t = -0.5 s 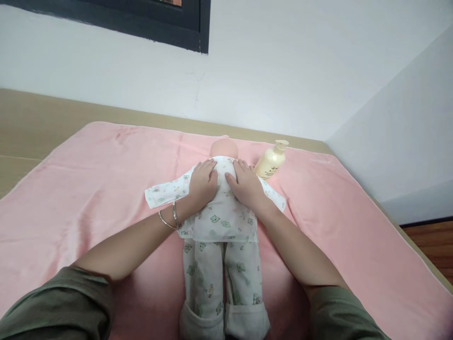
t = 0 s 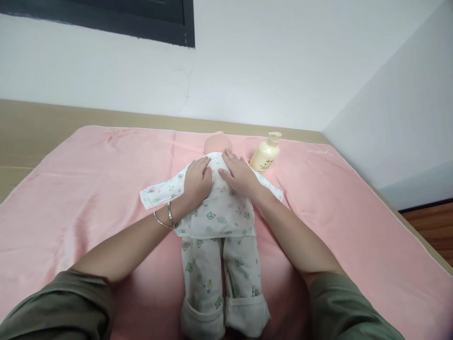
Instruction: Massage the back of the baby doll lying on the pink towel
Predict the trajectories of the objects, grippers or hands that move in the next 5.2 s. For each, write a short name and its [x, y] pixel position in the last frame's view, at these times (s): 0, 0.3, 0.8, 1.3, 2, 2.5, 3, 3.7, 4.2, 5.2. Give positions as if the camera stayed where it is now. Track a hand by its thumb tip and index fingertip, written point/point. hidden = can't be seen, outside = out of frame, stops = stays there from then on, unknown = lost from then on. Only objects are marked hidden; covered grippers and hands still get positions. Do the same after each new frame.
left hand: [207, 168]/[213, 159] [207, 167]/[212, 160] [207, 167]/[214, 161] [209, 166]/[212, 160] [214, 172]/[215, 170] [218, 176]/[219, 169] [214, 170]/[213, 171] [219, 175]/[218, 165] stops
right hand: [220, 168]/[222, 152] [213, 181]/[206, 165] [213, 182]/[208, 166] [219, 170]/[221, 155] [223, 169]/[225, 170] [227, 162]/[228, 161] [223, 168]/[223, 169] [224, 165]/[223, 159] [222, 167]/[222, 168] [223, 167]/[222, 164]

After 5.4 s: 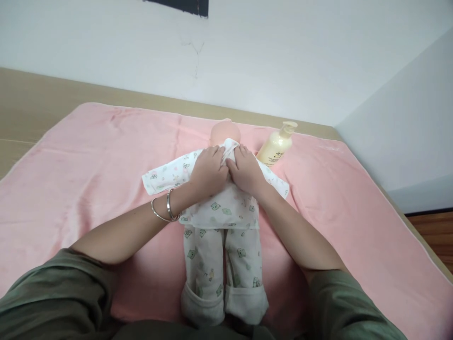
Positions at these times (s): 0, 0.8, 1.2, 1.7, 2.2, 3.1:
left hand: [223, 163]/[226, 155] [217, 155]/[216, 160] [220, 161]/[221, 161] [225, 167]/[226, 159] [218, 158]/[220, 157] [216, 157]/[219, 148]
right hand: [228, 159]/[230, 151] [226, 166]/[228, 152] [229, 161]/[231, 153] [231, 154]/[232, 150] [225, 164]/[227, 150] [229, 162]/[227, 141]

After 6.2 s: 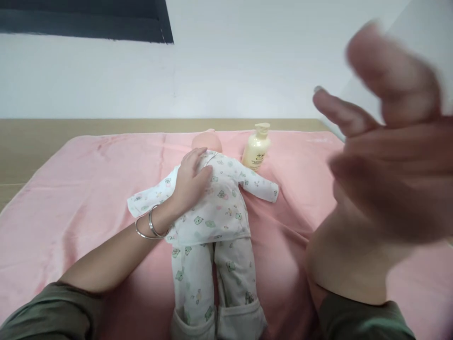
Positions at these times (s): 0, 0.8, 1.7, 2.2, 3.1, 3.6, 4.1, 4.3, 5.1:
left hand: [210, 166]/[210, 150] [243, 114]/[257, 115] [180, 126]/[198, 118] [200, 125]/[219, 114] [189, 96]/[209, 82] [213, 108]/[232, 87] unknown
right hand: [357, 109]/outside [249, 130]/[254, 120] [239, 121]/[252, 116] [192, 135]/[191, 110] [188, 140]/[181, 99] [221, 113]/[216, 72] unknown

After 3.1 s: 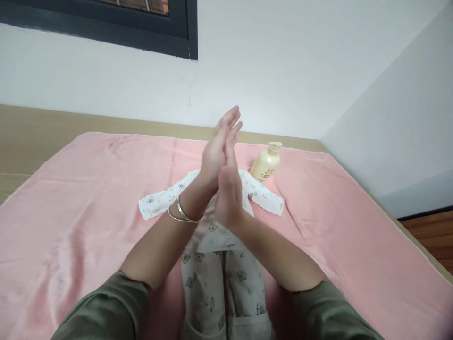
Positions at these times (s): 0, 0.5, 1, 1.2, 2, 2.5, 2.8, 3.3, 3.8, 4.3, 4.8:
left hand: [224, 116]/[240, 105] [246, 131]/[261, 114] unknown
right hand: [227, 157]/[219, 120] [261, 139]/[254, 102] unknown

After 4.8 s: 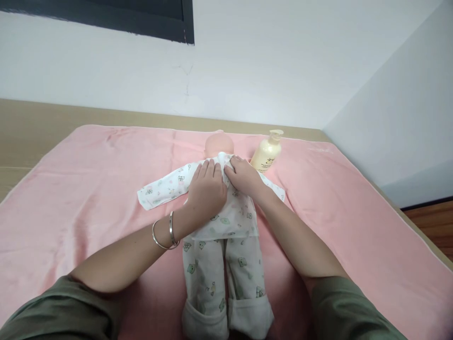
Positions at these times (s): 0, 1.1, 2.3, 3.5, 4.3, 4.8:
left hand: [220, 178]/[220, 166] [211, 168]/[214, 171] [220, 181]/[221, 164] [218, 178]/[218, 175] [212, 168]/[214, 161] unknown
right hand: [227, 165]/[226, 167] [226, 167]/[228, 159] [224, 165]/[226, 161] [224, 167]/[226, 160] [224, 165]/[227, 154] [222, 170]/[215, 157]

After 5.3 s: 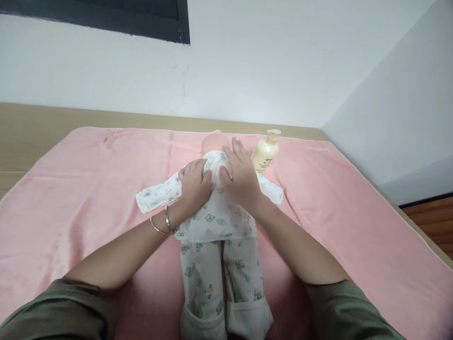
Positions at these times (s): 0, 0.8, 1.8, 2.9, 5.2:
left hand: [207, 170]/[211, 166] [229, 146]/[231, 146] [249, 108]/[253, 120] [207, 126]/[226, 132] [138, 146]/[218, 110]
right hand: [223, 168]/[220, 148] [257, 135]/[252, 119] [263, 126]/[262, 126] [192, 186]/[204, 143] outside/[132, 259]

